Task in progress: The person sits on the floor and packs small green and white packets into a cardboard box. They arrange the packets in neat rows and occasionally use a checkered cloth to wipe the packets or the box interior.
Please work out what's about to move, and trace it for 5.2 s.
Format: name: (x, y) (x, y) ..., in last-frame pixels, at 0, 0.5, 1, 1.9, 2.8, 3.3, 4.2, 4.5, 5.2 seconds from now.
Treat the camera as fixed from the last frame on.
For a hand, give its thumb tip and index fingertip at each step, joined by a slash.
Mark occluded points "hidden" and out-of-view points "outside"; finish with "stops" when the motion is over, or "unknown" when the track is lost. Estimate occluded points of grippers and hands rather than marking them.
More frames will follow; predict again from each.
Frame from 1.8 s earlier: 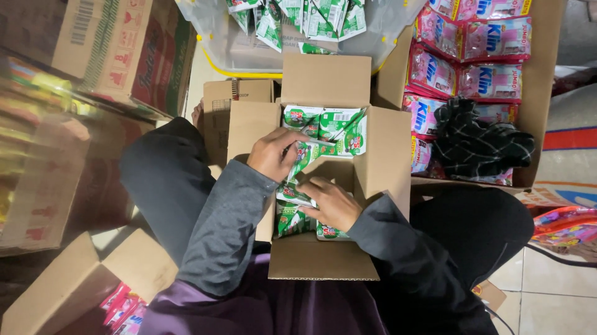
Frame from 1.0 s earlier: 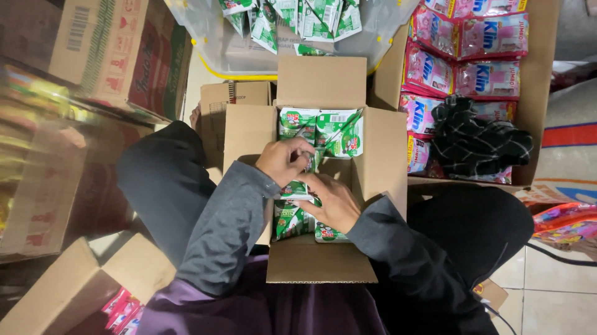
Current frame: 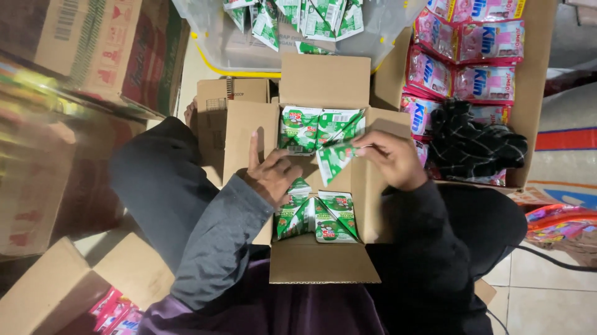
black checkered cloth: (472, 143) (472, 143) (472, 143) (472, 143) (472, 143) (472, 143) (472, 143) (446, 138) (484, 110)
green and white triangular packet: (334, 160) (309, 169) (303, 167) (299, 163) (302, 167) (303, 168) (311, 169) (300, 164) (300, 164)
left hand: (287, 191)/(294, 173) (288, 194)/(300, 173) (286, 191)/(298, 174) (292, 173)/(297, 179) (295, 203)/(294, 175) (300, 185)/(300, 178) (307, 175)/(308, 172) (301, 136)/(310, 128) outside
right hand: (357, 152)/(355, 147) (312, 157)/(305, 155) (300, 209)/(307, 171) (298, 203)/(297, 164) (314, 210)/(302, 167) (318, 201)/(306, 169) (348, 178)/(337, 151) (445, 153)/(465, 116) (507, 130)/(519, 104)

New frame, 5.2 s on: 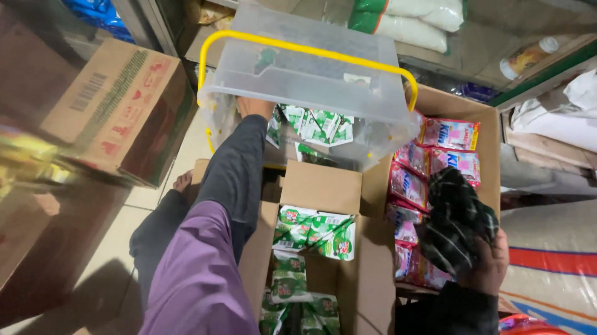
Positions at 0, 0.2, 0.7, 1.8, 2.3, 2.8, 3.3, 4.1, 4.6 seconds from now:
black checkered cloth: (457, 221) (445, 218) (415, 207) (375, 266) (382, 280) (445, 265) (441, 266) (437, 266) (433, 267)
green and white triangular packet: hidden hidden (352, 168) (360, 207) (344, 286) (315, 310) (328, 317) (327, 308) (328, 301)
left hand: (279, 91)/(265, 79) (283, 82)/(273, 74) (334, 153)/(328, 159) (359, 227)/(341, 239) (342, 273)/(353, 270) (320, 320)/(324, 296) (323, 305)/(330, 295) (310, 325)/(310, 323) (328, 315)/(328, 292)
right hand: (478, 244)/(486, 221) (473, 240)/(477, 224) (417, 230)/(449, 219) (379, 243)/(388, 239) (388, 249)/(402, 241) (484, 247)/(490, 242) (466, 243)/(477, 232) (459, 243)/(469, 237) (447, 237)/(458, 236)

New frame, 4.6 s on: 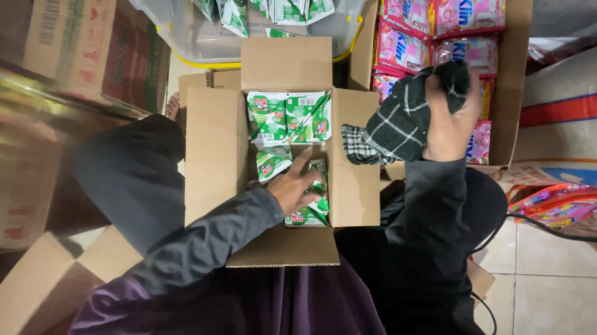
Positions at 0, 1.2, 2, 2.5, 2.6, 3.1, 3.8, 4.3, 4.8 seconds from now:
black checkered cloth: (409, 116) (403, 114) (396, 118) (397, 118) (395, 117) (393, 120) (391, 120) (387, 122) (375, 139)
green and white triangular packet: (317, 184) (319, 191) (317, 188) (305, 188) (303, 187) (316, 195) (316, 195) (318, 196) (311, 194)
left hand: (317, 195)/(317, 176) (317, 190)/(308, 192) (327, 205)/(314, 181) (286, 203)/(286, 189) (286, 203)/(288, 192) (292, 216)/(311, 186) (308, 210)/(305, 179) (313, 211)/(300, 185) (309, 195)/(309, 184)
right hand: (427, 80)/(439, 75) (426, 84)/(438, 72) (411, 87)/(424, 72) (414, 89)/(427, 72) (413, 88)/(425, 71) (410, 90)/(423, 75) (404, 90)/(416, 78) (399, 92)/(410, 75) (363, 122)/(370, 96)

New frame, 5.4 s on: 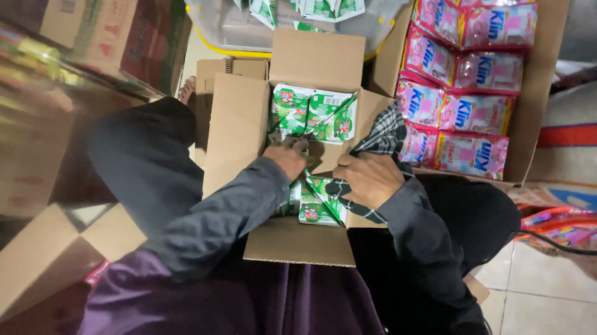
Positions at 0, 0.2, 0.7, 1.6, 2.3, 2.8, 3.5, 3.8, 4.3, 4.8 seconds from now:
green and white triangular packet: (291, 144) (293, 152) (313, 185) (315, 194) (321, 200) (319, 184) (320, 195) (316, 201) (311, 199) (294, 188)
green and white triangular packet: (275, 141) (274, 146) (272, 157) stops
left hand: (297, 171)/(302, 163) (302, 169)/(311, 162) (318, 232)/(323, 199) (317, 187)/(303, 150) (309, 194)/(306, 185) (313, 193)/(313, 185) (324, 217)/(320, 176) (312, 207)/(308, 185) (295, 202)/(303, 188) (290, 196)/(302, 182)

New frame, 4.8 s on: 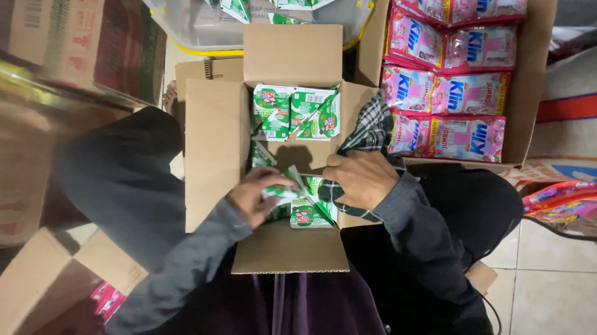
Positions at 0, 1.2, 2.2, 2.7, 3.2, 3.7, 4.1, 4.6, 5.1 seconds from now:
black checkered cloth: (367, 140) (365, 140) (386, 158) (398, 77) (374, 87) (391, 70) (381, 92) (377, 102) (386, 94)
green and white triangular packet: (282, 193) (310, 191) (299, 188) (298, 176) stops
green and white triangular packet: hidden hidden hidden hidden hidden outside (371, 90) (368, 78) (359, 136)
left hand: (280, 199)/(292, 184) (313, 222)/(312, 177) (307, 188)/(308, 162) (280, 3)/(278, 6) outside (307, 1)/(305, 9) (351, 90)/(350, 94) (373, 78)/(366, 53) (371, 99)/(379, 102)
right hand: (338, 196)/(332, 177) (341, 195)/(329, 177) (386, 167)/(370, 127) (427, 78)/(444, 55) (400, 74)/(412, 56) (408, 60)/(464, 28) (400, 51)/(411, 30) (374, 73)/(410, 33) (380, 96)/(415, 51)

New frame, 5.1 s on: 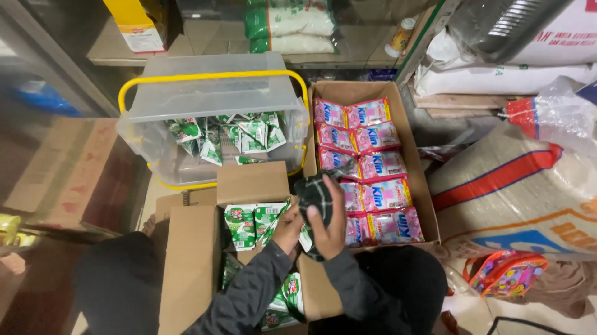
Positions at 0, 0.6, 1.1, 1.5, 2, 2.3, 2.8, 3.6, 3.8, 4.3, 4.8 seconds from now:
black checkered cloth: (315, 203) (323, 216) (343, 207) (335, 206) (332, 206) (334, 206) (314, 198) (330, 193) (329, 190) (349, 200) (325, 204)
green and white triangular packet: (305, 234) (305, 195) (271, 222) (280, 247) (276, 250) (264, 253) (264, 253) (264, 253) (264, 253) hidden hidden
green and white triangular packet: hidden hidden hidden hidden hidden hidden hidden hidden (296, 163) (315, 223) (309, 182)
left hand: (311, 207)/(318, 209) (305, 211)/(302, 191) (272, 239)/(261, 212) (270, 256)/(282, 237) (271, 254)/(270, 244) (261, 188)/(265, 181) (246, 145)/(250, 134) (249, 144)/(256, 137) (280, 164)/(291, 155) (306, 204)/(307, 198) (321, 199)/(314, 169)
right hand: (311, 205)/(326, 175) (308, 206)/(326, 188) (347, 183)/(360, 179) (335, 185)/(346, 177) (330, 186)/(342, 174) (338, 181)/(347, 174) (313, 190)/(318, 180) (339, 177)/(346, 168) (336, 189)/(358, 164) (359, 177)/(362, 172) (316, 187)/(329, 175)

